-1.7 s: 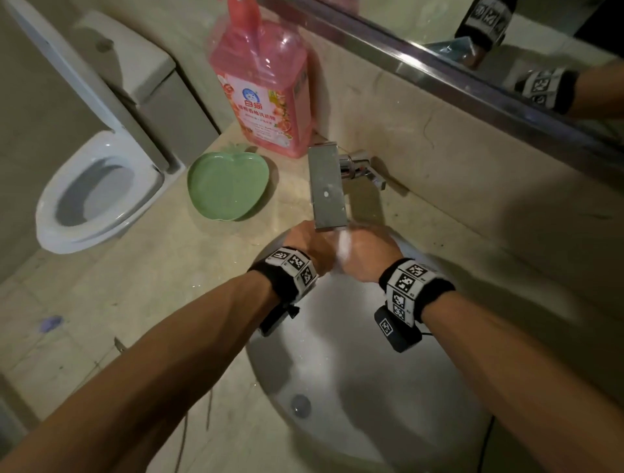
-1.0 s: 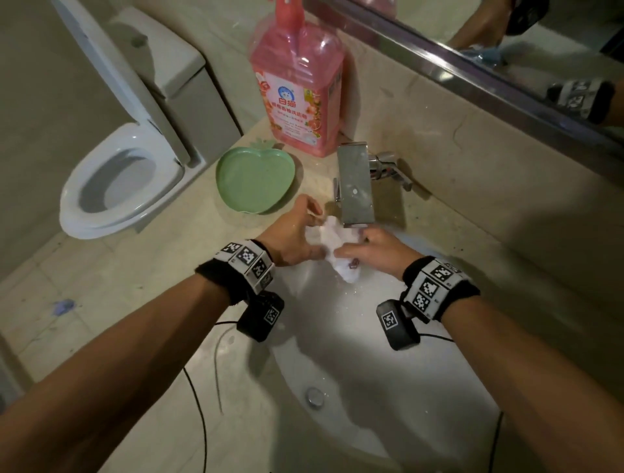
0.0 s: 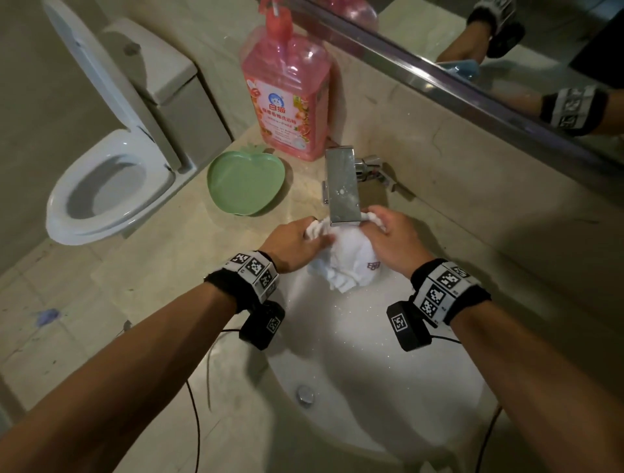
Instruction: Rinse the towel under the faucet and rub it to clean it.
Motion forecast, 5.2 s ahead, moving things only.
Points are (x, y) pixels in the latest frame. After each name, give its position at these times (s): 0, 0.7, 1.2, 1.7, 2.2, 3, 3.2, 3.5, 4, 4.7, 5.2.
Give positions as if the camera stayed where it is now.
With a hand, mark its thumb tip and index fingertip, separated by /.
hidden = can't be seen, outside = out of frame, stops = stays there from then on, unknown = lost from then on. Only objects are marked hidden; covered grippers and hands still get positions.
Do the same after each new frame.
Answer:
small white towel: (347, 254) (310, 252) (314, 245) (339, 261) (358, 253) (326, 248) (339, 244) (350, 243) (349, 245) (325, 236) (327, 243)
left hand: (335, 233)/(317, 243) (285, 262)/(274, 254) (311, 241)/(313, 241) (336, 253)/(330, 212) (355, 229)/(348, 233) (323, 283)/(323, 235) (336, 278)/(339, 246) (338, 248)/(336, 226) (347, 240)/(345, 234) (326, 250)/(315, 222) (317, 229)/(313, 218)
right hand: (359, 218)/(355, 221) (336, 224)/(337, 229) (321, 245)/(318, 236) (349, 239)/(337, 241) (381, 232)/(374, 239) (343, 245)/(327, 230) (353, 250)/(344, 224) (349, 264)/(358, 241) (339, 247)/(343, 246) (322, 256)/(324, 240) (340, 241)/(336, 243)

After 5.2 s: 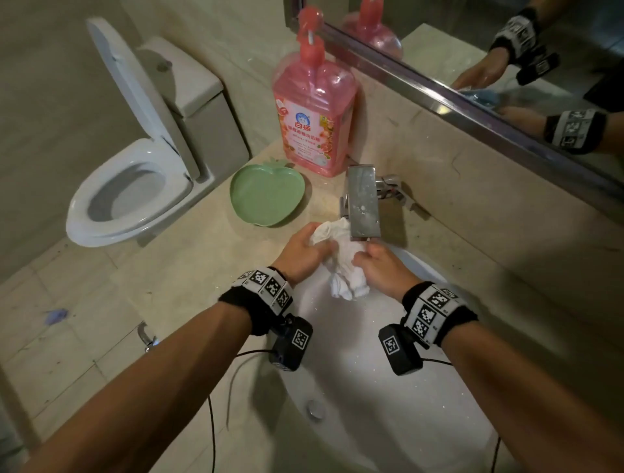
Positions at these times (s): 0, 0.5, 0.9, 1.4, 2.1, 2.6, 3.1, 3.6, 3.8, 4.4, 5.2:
small white towel: (343, 257) (368, 270) (352, 263) (334, 270) (354, 274) (354, 267) (344, 259) (361, 259) (367, 259) (359, 257) (364, 251)
left hand: (335, 243)/(331, 232) (380, 272)/(375, 265) (343, 254)/(340, 246) (334, 254)/(326, 241) (333, 245)/(337, 243) (351, 269)/(355, 250) (336, 245)/(337, 256) (354, 287)/(365, 254) (351, 281)/(349, 270) (346, 256)/(342, 244) (359, 261)/(357, 227)
right hand: (356, 256)/(351, 257) (380, 257)/(375, 265) (356, 258)/(355, 252) (346, 267)/(344, 243) (376, 262)/(376, 253) (347, 280)/(351, 259) (333, 273)/(340, 261) (376, 270)/(366, 242) (378, 271)/(374, 249) (347, 273)/(354, 256) (353, 264)/(359, 247)

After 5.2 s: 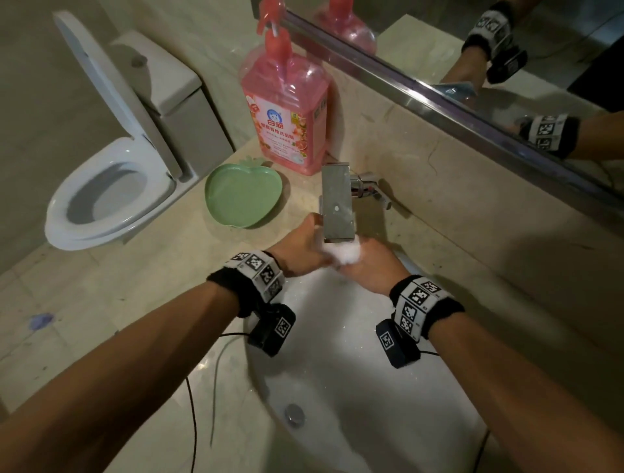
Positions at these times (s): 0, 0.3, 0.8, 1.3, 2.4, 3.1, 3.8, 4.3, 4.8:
small white towel: (342, 252) (314, 267) (332, 269) (336, 263) (336, 258) (334, 255) (344, 262) (322, 261) (337, 256)
left hand: (336, 263)/(335, 227) (307, 275)/(317, 236) (322, 260)/(319, 240) (321, 262)/(313, 248) (328, 287)/(328, 241) (324, 273)/(324, 234) (345, 261)/(341, 256) (321, 278)/(330, 248) (342, 263)/(337, 248)
right hand: (331, 266)/(338, 247) (317, 265)/(311, 252) (337, 261)/(330, 249) (338, 266)/(356, 270) (355, 269)/(337, 240) (328, 274)/(331, 251) (341, 262)/(343, 262) (323, 271)/(312, 248) (331, 268)/(341, 241)

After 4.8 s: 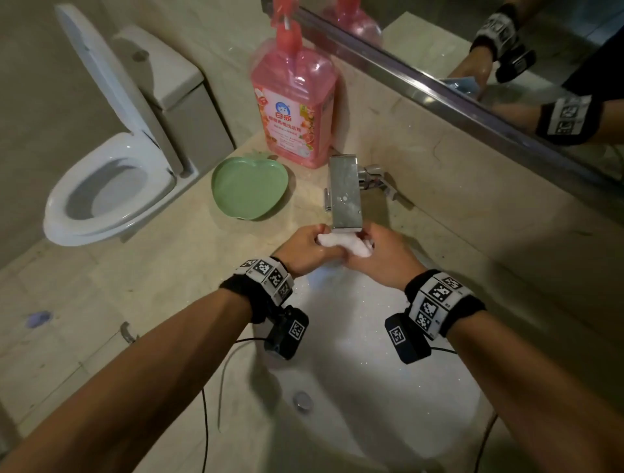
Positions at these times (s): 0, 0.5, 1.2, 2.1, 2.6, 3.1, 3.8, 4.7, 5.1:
small white towel: (344, 246) (337, 254) (333, 239) (338, 246) (336, 248) (343, 245) (341, 251) (327, 252) (343, 252)
left hand: (349, 253)/(344, 239) (324, 238)/(318, 234) (338, 247)/(339, 252) (324, 255)/(323, 232) (327, 262)/(319, 240) (343, 249)/(335, 247) (338, 260)/(327, 241) (315, 265)/(308, 230) (330, 280)/(320, 253)
right hand: (339, 257)/(348, 232) (340, 262)/(347, 252) (322, 264)/(323, 239) (332, 273)/(338, 242) (331, 268)/(334, 247) (348, 249)/(347, 247) (346, 264)/(345, 249) (337, 260)/(344, 238) (342, 266)/(349, 242)

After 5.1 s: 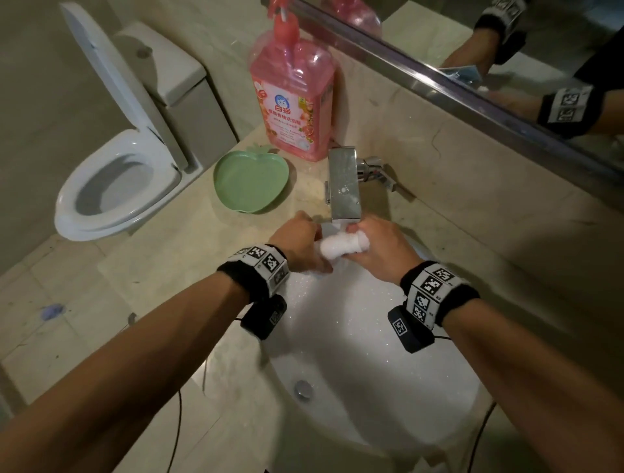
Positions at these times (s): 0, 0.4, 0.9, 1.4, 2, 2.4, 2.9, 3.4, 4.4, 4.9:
small white towel: (342, 244) (353, 240) (335, 241) (349, 241) (319, 242) (338, 249) (343, 246) (335, 249) (347, 244) (343, 236)
left hand: (330, 271)/(320, 245) (338, 244)/(338, 223) (323, 246)/(320, 230) (350, 241)/(363, 221) (317, 253)/(310, 220) (339, 239)/(324, 230) (330, 220)/(318, 227) (324, 262)/(319, 227) (339, 234)/(336, 238) (349, 244)/(351, 221)
right hand: (342, 257)/(348, 233) (346, 262)/(364, 235) (329, 261)/(338, 248) (347, 243)/(345, 235) (315, 254)/(312, 230) (329, 242)/(337, 212) (345, 236)/(360, 216) (339, 246)/(335, 221) (334, 254)/(343, 242) (346, 241)/(340, 235)

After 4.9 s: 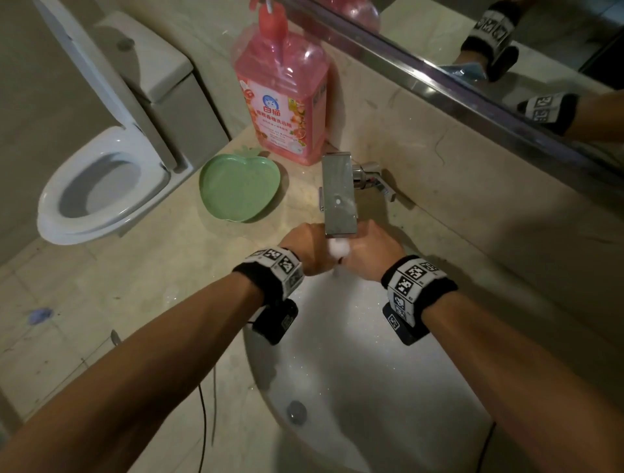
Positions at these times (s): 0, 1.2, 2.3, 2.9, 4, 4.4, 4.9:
small white towel: (338, 248) (331, 265) (351, 250) (319, 249) (333, 259) (345, 254) (321, 246)
left hand: (345, 256)/(347, 231) (311, 233)/(301, 220) (337, 250)/(343, 243) (317, 275)/(308, 241) (347, 264)/(346, 265) (347, 274)/(348, 239) (314, 275)/(308, 232)
right hand: (341, 252)/(336, 246) (359, 256)/(371, 222) (351, 262)/(353, 236) (322, 260)/(325, 240) (341, 266)/(334, 234) (351, 277)/(351, 231) (322, 259)/(326, 237)

